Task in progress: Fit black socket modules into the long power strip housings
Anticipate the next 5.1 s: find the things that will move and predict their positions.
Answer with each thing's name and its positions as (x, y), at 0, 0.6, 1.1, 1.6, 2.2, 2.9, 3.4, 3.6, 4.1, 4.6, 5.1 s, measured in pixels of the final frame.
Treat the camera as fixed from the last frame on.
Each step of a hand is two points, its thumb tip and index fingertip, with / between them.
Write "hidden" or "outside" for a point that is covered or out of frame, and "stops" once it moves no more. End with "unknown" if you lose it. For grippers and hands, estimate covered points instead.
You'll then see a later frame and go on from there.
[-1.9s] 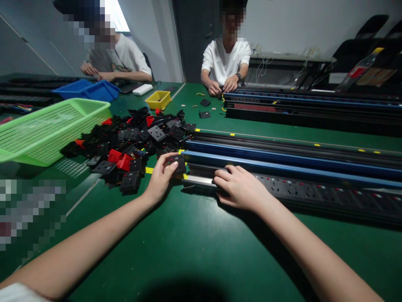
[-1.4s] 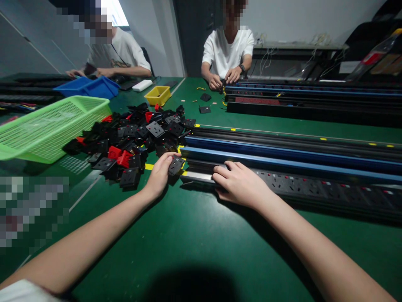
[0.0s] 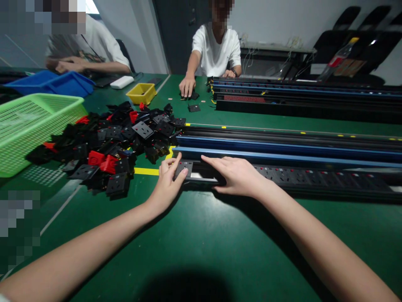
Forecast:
black socket module: (184, 170) (184, 169) (201, 171) (208, 174) (208, 173) (211, 174) hidden hidden hidden hidden hidden
left hand: (186, 169)/(182, 153) (186, 170)/(180, 156) (188, 171)/(186, 171) (189, 172)/(191, 171) (180, 164)/(184, 167) (183, 166)/(186, 167) (185, 168)/(187, 167) (185, 169)/(186, 167) (177, 166)/(176, 165) (135, 141)/(136, 138) (148, 159)/(140, 141)
right hand: (217, 185)/(202, 156) (213, 185)/(203, 155) (212, 185)/(202, 154) (212, 187)/(199, 158) (211, 188)/(197, 161) (210, 187)/(206, 171) (211, 186)/(209, 174) (211, 185)/(207, 173) (210, 188)/(208, 177) stops

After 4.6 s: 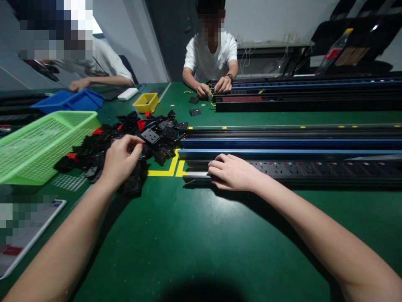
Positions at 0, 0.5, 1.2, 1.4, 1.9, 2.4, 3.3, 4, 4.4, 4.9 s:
black socket module: hidden hidden (171, 159) (173, 162) (174, 162) (177, 161) (181, 166) (180, 170) (181, 170) (179, 167)
left hand: (144, 146)/(145, 144) (156, 162)/(148, 147) (174, 171)/(163, 148) (179, 176)/(172, 155) (179, 174)/(170, 156) (180, 176)/(174, 157) (182, 177)/(178, 157) (182, 179)/(181, 163) (183, 180)/(180, 163) (184, 177)/(180, 159)

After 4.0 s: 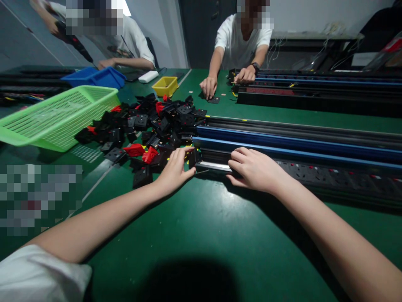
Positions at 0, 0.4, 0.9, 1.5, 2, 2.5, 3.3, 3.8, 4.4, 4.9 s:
black socket module: (193, 158) (195, 158) (194, 154) (193, 153) (192, 159) (188, 158) (194, 155) (200, 156) (207, 158) (228, 162)
left hand: (194, 168)/(195, 150) (195, 168)/(194, 150) (197, 165)/(195, 145) (197, 162)/(193, 143) (193, 160)/(194, 146) (187, 148)/(191, 146) (191, 144)/(193, 146) (193, 147)/(197, 149) (207, 156)/(198, 157) (216, 164)/(220, 161)
right hand: (228, 175)/(234, 171) (229, 176)/(235, 171) (229, 175)/(234, 171) (228, 175)/(234, 170) (229, 175)/(235, 171) (229, 175)/(235, 171) (229, 174)/(234, 172) (230, 175)/(234, 173) (230, 175)/(227, 151) (230, 175)/(226, 152)

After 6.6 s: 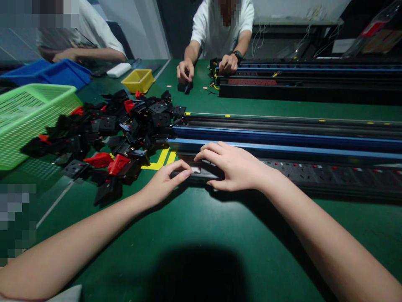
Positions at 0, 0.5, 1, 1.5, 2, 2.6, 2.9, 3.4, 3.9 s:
left hand: (192, 172)/(191, 176) (192, 171)/(191, 176) (191, 172)/(191, 176) (174, 160)/(177, 158) (160, 146)/(152, 133) (154, 142)/(150, 124) (168, 155)/(159, 127) (165, 154)/(160, 134) (166, 155)/(162, 136)
right hand: (210, 182)/(197, 162) (211, 181)/(205, 166) (212, 182)/(215, 171) stops

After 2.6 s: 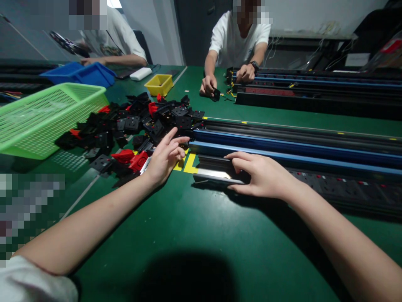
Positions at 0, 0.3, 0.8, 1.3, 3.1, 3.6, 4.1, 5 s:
black socket module: hidden (184, 144) (181, 146) (184, 146) (182, 147) hidden hidden (190, 162)
left hand: (180, 144)/(175, 126) (191, 157)/(183, 130) (186, 156)/(183, 137) (187, 157)/(184, 138) (189, 161)/(177, 142) unknown

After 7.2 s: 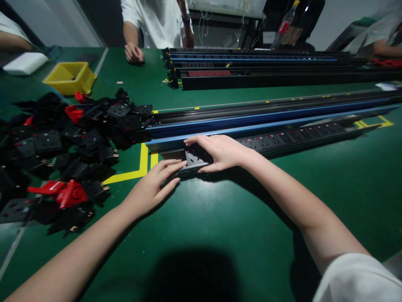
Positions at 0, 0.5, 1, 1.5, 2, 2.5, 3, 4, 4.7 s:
black socket module: (196, 157) (198, 155) (199, 155) (185, 157) hidden hidden hidden hidden hidden
left hand: (177, 181)/(185, 163) (178, 179)/(186, 164) (174, 178)/(178, 160) (169, 173)/(163, 156) (121, 178)/(101, 159) (122, 178)/(110, 157) (125, 178)/(115, 156) (128, 178)/(119, 158) (128, 177)/(128, 165)
right hand: (201, 172)/(186, 145) (201, 173)/(183, 142) (200, 173)/(183, 146) (200, 170)/(181, 154) (200, 172)/(185, 165) (199, 172)/(186, 165) (199, 172)/(191, 165) (200, 171)/(203, 163) (199, 170)/(203, 162)

